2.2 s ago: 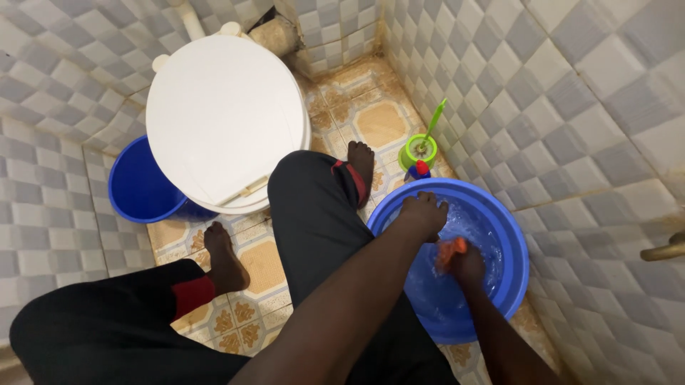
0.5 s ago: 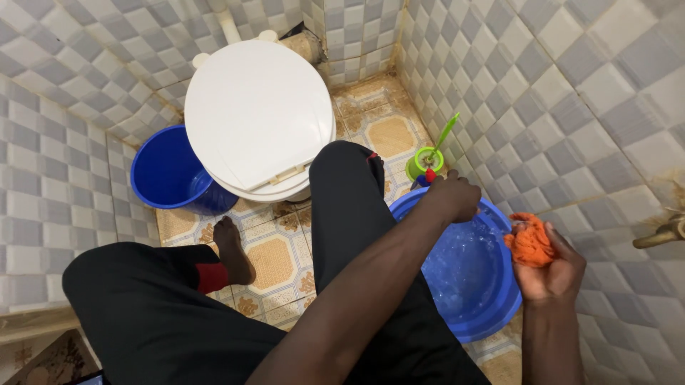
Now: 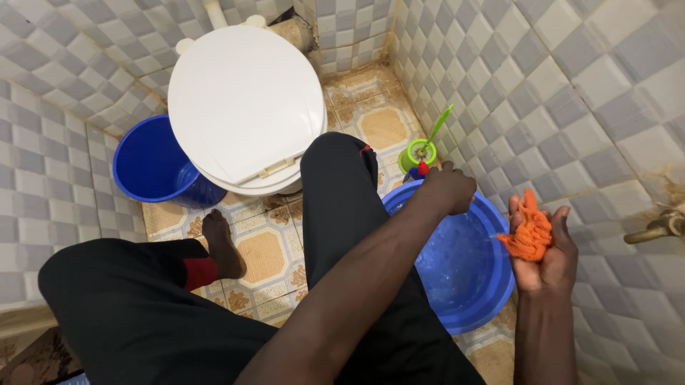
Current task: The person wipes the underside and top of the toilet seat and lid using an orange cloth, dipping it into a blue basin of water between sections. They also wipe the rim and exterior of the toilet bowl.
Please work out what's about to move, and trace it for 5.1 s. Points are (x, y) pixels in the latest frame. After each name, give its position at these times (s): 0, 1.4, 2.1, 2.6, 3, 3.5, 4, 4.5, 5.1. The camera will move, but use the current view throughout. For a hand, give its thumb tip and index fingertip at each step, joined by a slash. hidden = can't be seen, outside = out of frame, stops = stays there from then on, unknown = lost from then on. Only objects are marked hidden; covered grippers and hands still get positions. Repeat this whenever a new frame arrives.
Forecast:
orange cloth: (528, 231) (458, 249) (435, 261) (436, 254) (429, 259) (428, 252) (461, 241) (483, 227) (485, 232)
left hand: (468, 201)/(466, 191) (454, 209)/(449, 198) (446, 217)/(440, 198) (443, 215)/(437, 198) (440, 214)/(435, 200) (448, 217)/(442, 198) (445, 210)/(444, 198) stops
right hand: (569, 211)/(540, 211) (456, 247)/(457, 242) (435, 258)/(434, 252) (436, 254)/(438, 251) (429, 255)/(429, 250) (420, 258)/(425, 262) (487, 228)/(462, 225) (499, 212)/(486, 202) (527, 206)/(490, 220)

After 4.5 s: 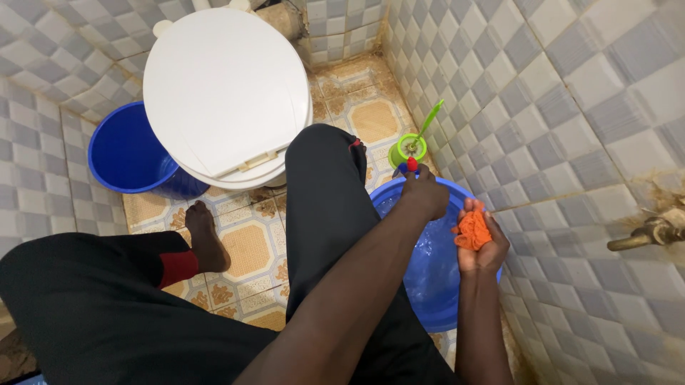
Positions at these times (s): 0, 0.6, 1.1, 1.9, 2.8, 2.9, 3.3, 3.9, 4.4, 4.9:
orange cloth: (472, 228) (473, 233) (470, 240) (465, 238) (337, 48) (260, 50) (235, 112) (243, 129) (222, 134) (225, 130)
left hand: (435, 210)/(434, 198) (435, 210)/(436, 198) (438, 210)/(438, 197) (448, 212)/(445, 198) (310, 122)/(313, 85) (271, 131)/(267, 100) (220, 164)/(214, 147) (228, 172)/(222, 161) stops
right hand: (489, 213)/(476, 202) (517, 208)/(479, 221) (515, 222)/(484, 232) (499, 230)/(472, 220) outside/(332, 8) (247, 2)/(246, 16) (223, 115)/(238, 77) (260, 133)/(241, 117) (232, 147)/(224, 124) (238, 134)/(236, 116)

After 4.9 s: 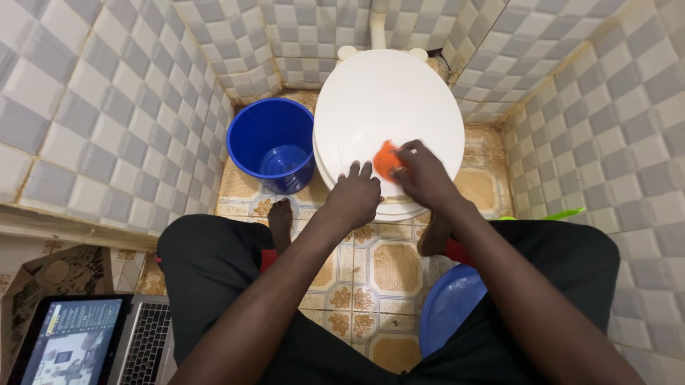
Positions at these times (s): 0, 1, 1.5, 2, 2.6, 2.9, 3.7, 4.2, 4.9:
orange cloth: (386, 161) (433, 139) (412, 147) (401, 152) (399, 154) (411, 149) (385, 168) (388, 156) (382, 157)
right hand: (398, 169)/(401, 153) (431, 146)/(445, 137) (411, 155)/(421, 143) (402, 161)/(412, 150) (396, 166)/(404, 151) (414, 156)/(429, 145) (387, 179)/(396, 160) (392, 167)/(405, 145) (385, 171)/(386, 142)

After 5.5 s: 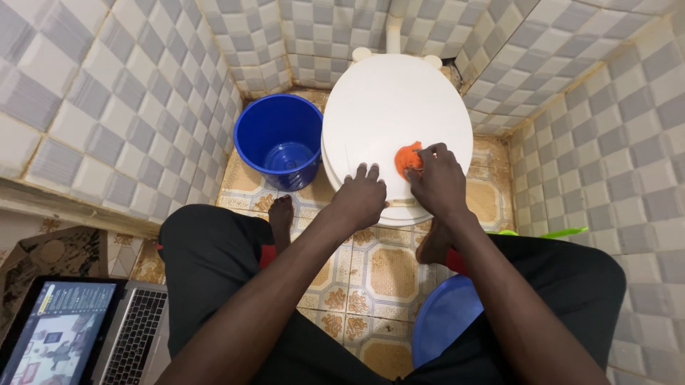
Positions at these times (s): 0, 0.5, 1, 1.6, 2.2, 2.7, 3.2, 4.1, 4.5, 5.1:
orange cloth: (408, 160) (425, 156) (432, 158) (437, 157) (451, 159) (448, 166) (437, 158) (391, 146) (371, 130) (379, 113)
left hand: (386, 206)/(374, 191) (386, 208)/(377, 189) (378, 193)/(368, 160) (378, 160)/(348, 135) (373, 158)/(346, 139) (385, 183)/(359, 155) (393, 205)/(379, 192) (390, 216)/(382, 191) stops
right hand: (409, 172)/(422, 156) (423, 166)/(442, 151) (427, 170)/(449, 151) (431, 172)/(451, 149) (446, 168)/(459, 153) (443, 177)/(467, 158) (436, 170)/(448, 142) (403, 163)/(388, 142) (379, 147)/(376, 121) (394, 129)/(388, 105)

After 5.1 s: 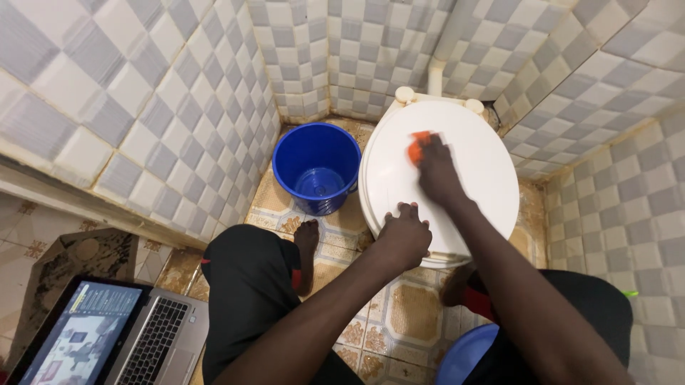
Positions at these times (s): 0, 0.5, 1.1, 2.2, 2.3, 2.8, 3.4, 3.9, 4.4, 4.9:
orange cloth: (418, 148) (471, 127) (395, 122) (476, 181) (465, 191) (473, 174) (423, 176) (420, 170) (424, 176) (428, 123)
left hand: (425, 255)/(419, 226) (424, 255)/(419, 223) (423, 258)/(418, 225) (422, 256)/(416, 224) (422, 256)/(416, 221) (422, 255)/(416, 221) (424, 256)/(419, 221) (428, 255)/(419, 227) (425, 255)/(419, 234) (425, 257)/(415, 244)
right hand: (432, 165)/(428, 141) (468, 142)/(476, 120) (400, 139)/(393, 116) (475, 202)/(484, 177) (468, 211)/(474, 188) (475, 194)/(481, 170) (441, 197)/(425, 170) (432, 193)/(427, 162) (442, 195)/(434, 162) (430, 139)/(434, 117)

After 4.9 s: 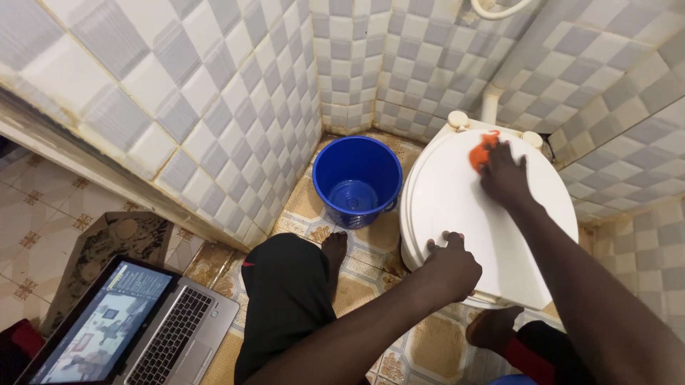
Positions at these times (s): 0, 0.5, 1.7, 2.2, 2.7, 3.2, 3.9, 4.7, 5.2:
orange cloth: (483, 152) (421, 184) (531, 217) (518, 233) (478, 225) (478, 226) (514, 221) (495, 223) (510, 214)
left hand: (469, 295)/(459, 279) (457, 283)/(457, 273) (466, 295)/(457, 270) (468, 293)/(460, 263) (472, 296)/(459, 261) (472, 295)/(460, 262) (470, 290)/(460, 268) stops
right hand: (482, 169)/(489, 147) (439, 202)/(427, 175) (531, 236)/(548, 216) (521, 256)/(522, 226) (483, 244)/(485, 216) (484, 242)/(489, 211) (510, 239)/(515, 213) (495, 242)/(497, 211) (507, 231)/(509, 204)

